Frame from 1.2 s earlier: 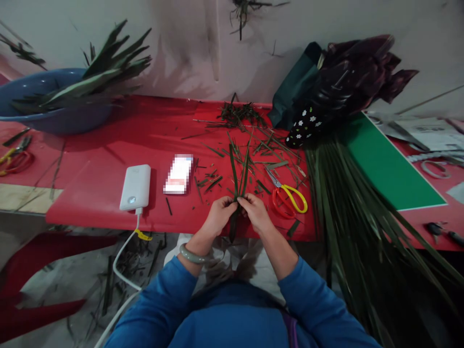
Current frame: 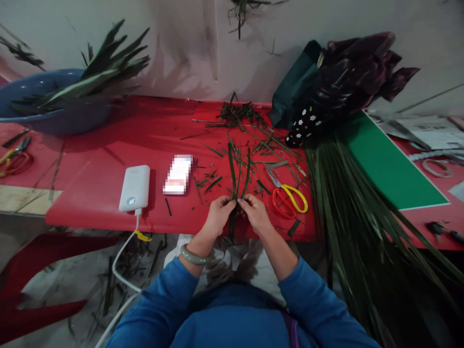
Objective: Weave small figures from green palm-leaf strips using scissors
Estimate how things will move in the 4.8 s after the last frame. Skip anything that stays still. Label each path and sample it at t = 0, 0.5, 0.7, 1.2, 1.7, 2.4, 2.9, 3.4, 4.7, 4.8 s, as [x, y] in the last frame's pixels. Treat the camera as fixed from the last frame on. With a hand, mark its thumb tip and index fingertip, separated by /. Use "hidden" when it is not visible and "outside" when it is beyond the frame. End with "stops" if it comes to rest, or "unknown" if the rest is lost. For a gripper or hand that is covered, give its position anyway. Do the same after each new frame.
long woven palm-leaf figure: [236, 200] [237, 199] [235, 196] [228, 190] [227, 189] [228, 188] [234, 193] [240, 196] [238, 197] [236, 196]
left hand: [236, 202]/[235, 204] [237, 202]/[236, 205] [237, 202]/[237, 206] [237, 202]/[238, 205] [237, 203]/[237, 206] [237, 202]/[238, 206] [237, 203]/[238, 207] [239, 201]/[239, 205] [238, 204]/[233, 192] [236, 206]/[231, 193]
right hand: [239, 199]/[242, 205] [239, 199]/[241, 204] [238, 199]/[240, 202] [238, 198]/[241, 202] [240, 200]/[241, 203] [239, 199]/[241, 204] [240, 198]/[242, 202] [241, 199]/[243, 203] [285, 170]/[278, 161] [285, 169]/[278, 161]

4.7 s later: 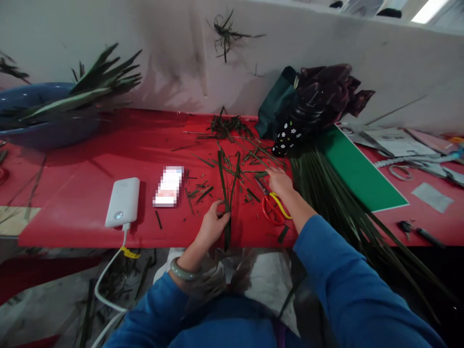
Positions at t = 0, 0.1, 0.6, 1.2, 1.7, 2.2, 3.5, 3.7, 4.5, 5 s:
red and yellow scissors: [271, 203] [271, 203] [271, 203] [271, 203] [271, 203] [271, 203] [264, 251] stops
short palm-leaf piece: [261, 175] [260, 175] [256, 176] [226, 208] [229, 209] [230, 219] [229, 211] [229, 208] [235, 211] [239, 217]
left hand: [229, 214]/[224, 202] [227, 215]/[222, 202] [222, 209]/[221, 202] [227, 212]/[229, 211] [225, 210]/[227, 214] [231, 220]/[229, 223] [230, 210]/[226, 207] [228, 206]/[225, 204] [236, 211]/[235, 206] [241, 216]/[244, 210]
right hand: [272, 178]/[265, 170] [272, 177]/[265, 170] [257, 185]/[253, 181] [232, 217]/[232, 216] [235, 217]/[234, 217] [242, 214]/[235, 211] [256, 263]/[256, 232] [254, 266]/[255, 235] [255, 257]/[252, 237] [254, 256]/[252, 238]

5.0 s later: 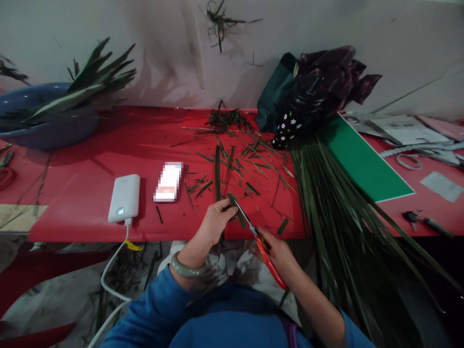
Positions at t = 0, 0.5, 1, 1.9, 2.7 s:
red and yellow scissors: [261, 245] [261, 243] [272, 206] stops
short palm-leaf piece: [237, 210] [242, 219] [240, 213] [241, 214] [245, 200]
left hand: [239, 209]/[242, 203] [245, 217]/[250, 213] [243, 211]/[243, 216] [236, 212]/[239, 216] [240, 210]/[240, 210]
right hand: [253, 248]/[251, 230] [254, 247]/[254, 229] [268, 213]/[272, 199] [246, 211]/[248, 216] [250, 198]/[249, 199]

